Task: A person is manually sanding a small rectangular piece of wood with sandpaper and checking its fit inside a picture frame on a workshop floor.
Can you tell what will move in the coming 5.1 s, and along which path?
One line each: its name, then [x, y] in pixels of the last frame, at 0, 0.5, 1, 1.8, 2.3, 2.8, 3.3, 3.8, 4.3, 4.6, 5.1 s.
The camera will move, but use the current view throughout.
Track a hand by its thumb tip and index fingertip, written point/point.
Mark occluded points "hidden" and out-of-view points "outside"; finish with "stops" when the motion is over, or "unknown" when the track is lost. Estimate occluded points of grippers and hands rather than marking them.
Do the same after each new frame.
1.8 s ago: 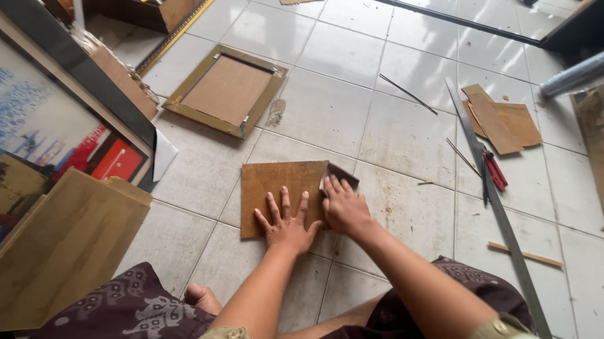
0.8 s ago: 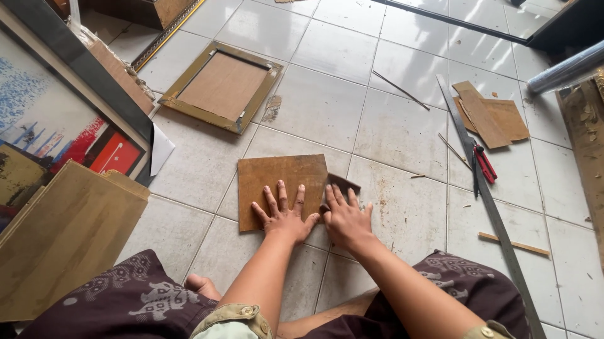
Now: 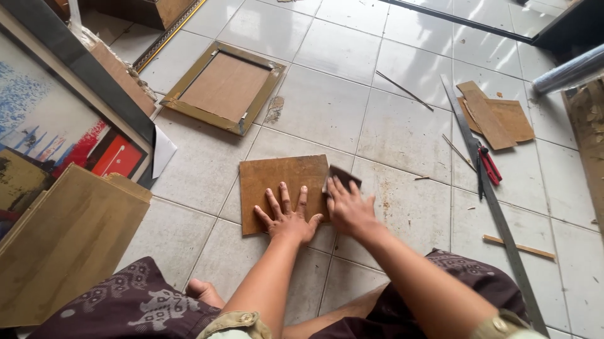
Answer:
dark folded sandpaper: [343, 183] [348, 189] [349, 196] [344, 180] [343, 187] [337, 154] [340, 186] [344, 193] [391, 197] [375, 190] [373, 189]
left hand: [318, 213]/[302, 189] [317, 213]/[301, 189] [318, 215]/[302, 191] [317, 214]/[301, 189] [317, 214]/[301, 189] [317, 213]/[301, 189] [316, 217]/[302, 192] [318, 215]/[304, 189] [295, 212]/[286, 204] [319, 238]/[314, 204] [320, 236]/[320, 204]
right hand: [331, 200]/[329, 182] [336, 206]/[336, 187] [340, 216]/[336, 195] [336, 201]/[332, 179] [334, 213]/[328, 188] [329, 172]/[326, 154] [335, 209]/[328, 185] [336, 219]/[328, 195] [391, 205]/[385, 196] [377, 207]/[369, 187] [374, 205]/[367, 186]

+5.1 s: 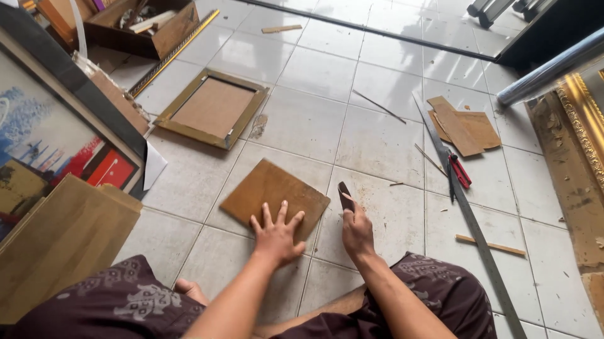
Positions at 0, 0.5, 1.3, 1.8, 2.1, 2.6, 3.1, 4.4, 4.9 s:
small rectangular brown wooden board: [275, 204] [259, 197] [262, 201] [260, 204] [259, 202] [259, 202] [258, 204] [263, 203] [262, 199]
dark folded sandpaper: [346, 198] [319, 219] [317, 228] [309, 205] [311, 213] [314, 224] [305, 196] [311, 200] [303, 168]
left hand: [300, 245]/[300, 215] [292, 226]/[274, 203] [294, 229]/[274, 203] [293, 236]/[277, 210] [292, 235]/[279, 206] [285, 226]/[277, 202] [286, 230]/[280, 207] [291, 235]/[284, 209] [289, 230]/[281, 205]
right hand: [346, 212]/[341, 195] [316, 247]/[310, 224] [307, 253]/[308, 232] [303, 227]/[299, 209] [303, 233]/[301, 216] [304, 246]/[306, 227] [296, 215]/[296, 199] [299, 220]/[300, 204] [294, 185]/[296, 172]

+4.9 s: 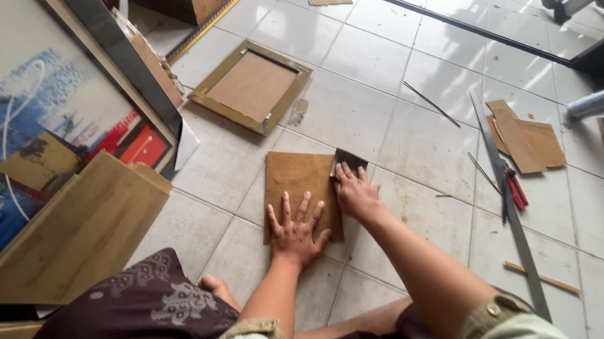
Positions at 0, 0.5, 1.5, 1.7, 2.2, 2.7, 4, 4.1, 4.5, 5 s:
dark folded sandpaper: [348, 166] [351, 211] [348, 219] [341, 171] [344, 204] [342, 179] [337, 148] [340, 151] [354, 228] [339, 148]
right hand: [337, 183]/[339, 169] [338, 231]/[339, 211] [340, 237]/[337, 214] [330, 187]/[330, 168] [336, 227]/[332, 202] [331, 196]/[330, 176] [326, 163]/[329, 147] [327, 169]/[331, 150] [346, 258]/[344, 230] [325, 162]/[330, 146]

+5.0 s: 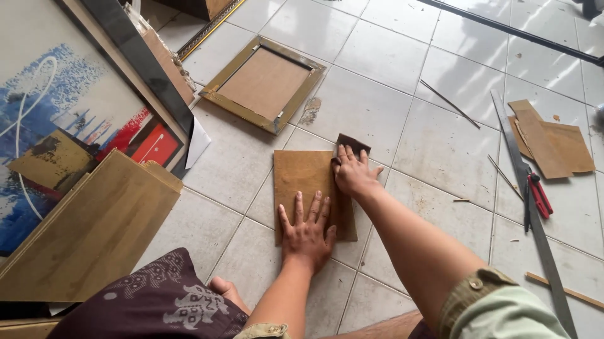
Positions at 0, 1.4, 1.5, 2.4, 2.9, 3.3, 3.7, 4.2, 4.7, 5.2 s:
dark folded sandpaper: [351, 151] [363, 195] [366, 226] [357, 174] [362, 216] [348, 151] [361, 232] [351, 163] [359, 223] [355, 162]
right hand: [337, 165]/[342, 148] [352, 218]/[352, 195] [359, 256]/[355, 227] [347, 195]/[347, 174] [349, 236]/[351, 214] [338, 163]/[339, 148] [351, 261]/[350, 231] [336, 178]/[341, 161] [349, 251]/[348, 222] [340, 175]/[345, 160]

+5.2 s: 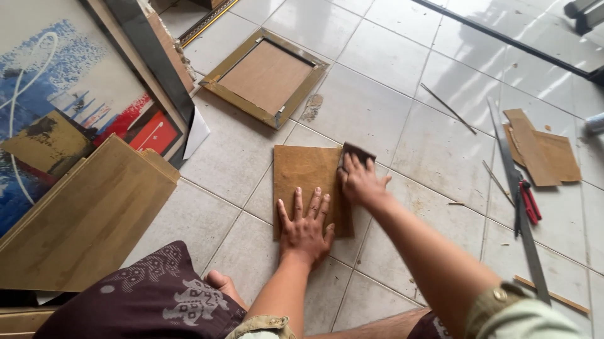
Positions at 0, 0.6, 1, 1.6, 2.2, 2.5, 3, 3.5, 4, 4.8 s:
small rectangular brown wooden board: [311, 191] [311, 194] [310, 193] [311, 195] [306, 228] [296, 206] [298, 205] stops
dark folded sandpaper: [357, 159] [366, 232] [356, 194] [359, 217] [394, 235] [386, 226] [358, 181] [378, 242] [365, 168] [363, 194]
left hand: [331, 228]/[327, 197] [331, 231]/[327, 201] [330, 231]/[328, 201] [334, 227]/[328, 200] [350, 250]/[341, 220] [320, 237]/[332, 222] [339, 243]/[327, 202] [345, 250]/[337, 203] [343, 251]/[335, 205] [346, 246]/[330, 198]
right hand: [341, 171]/[347, 157] [356, 262]/[354, 232] [340, 211]/[346, 192] [349, 246]/[349, 215] [387, 251]/[386, 233] [377, 245]/[377, 225] [339, 196]/[343, 177] [356, 264]/[360, 241] [345, 176]/[348, 164] [342, 192]/[348, 182]

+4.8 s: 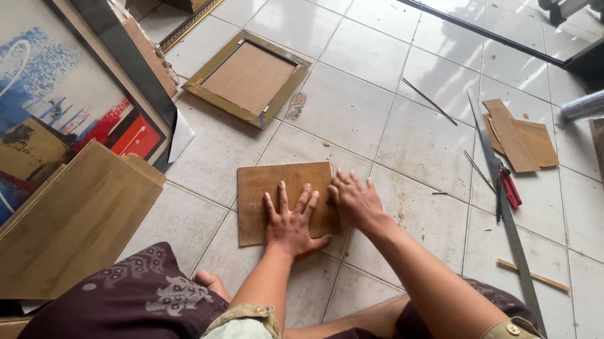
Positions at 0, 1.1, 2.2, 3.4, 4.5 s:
dark folded sandpaper: [347, 187] [340, 203] [351, 208] [337, 161] [340, 177]
right hand: [326, 187]/[333, 177] [329, 220]/[331, 198] [335, 225]/[332, 203] [321, 176]/[321, 159] [323, 193]/[322, 177]

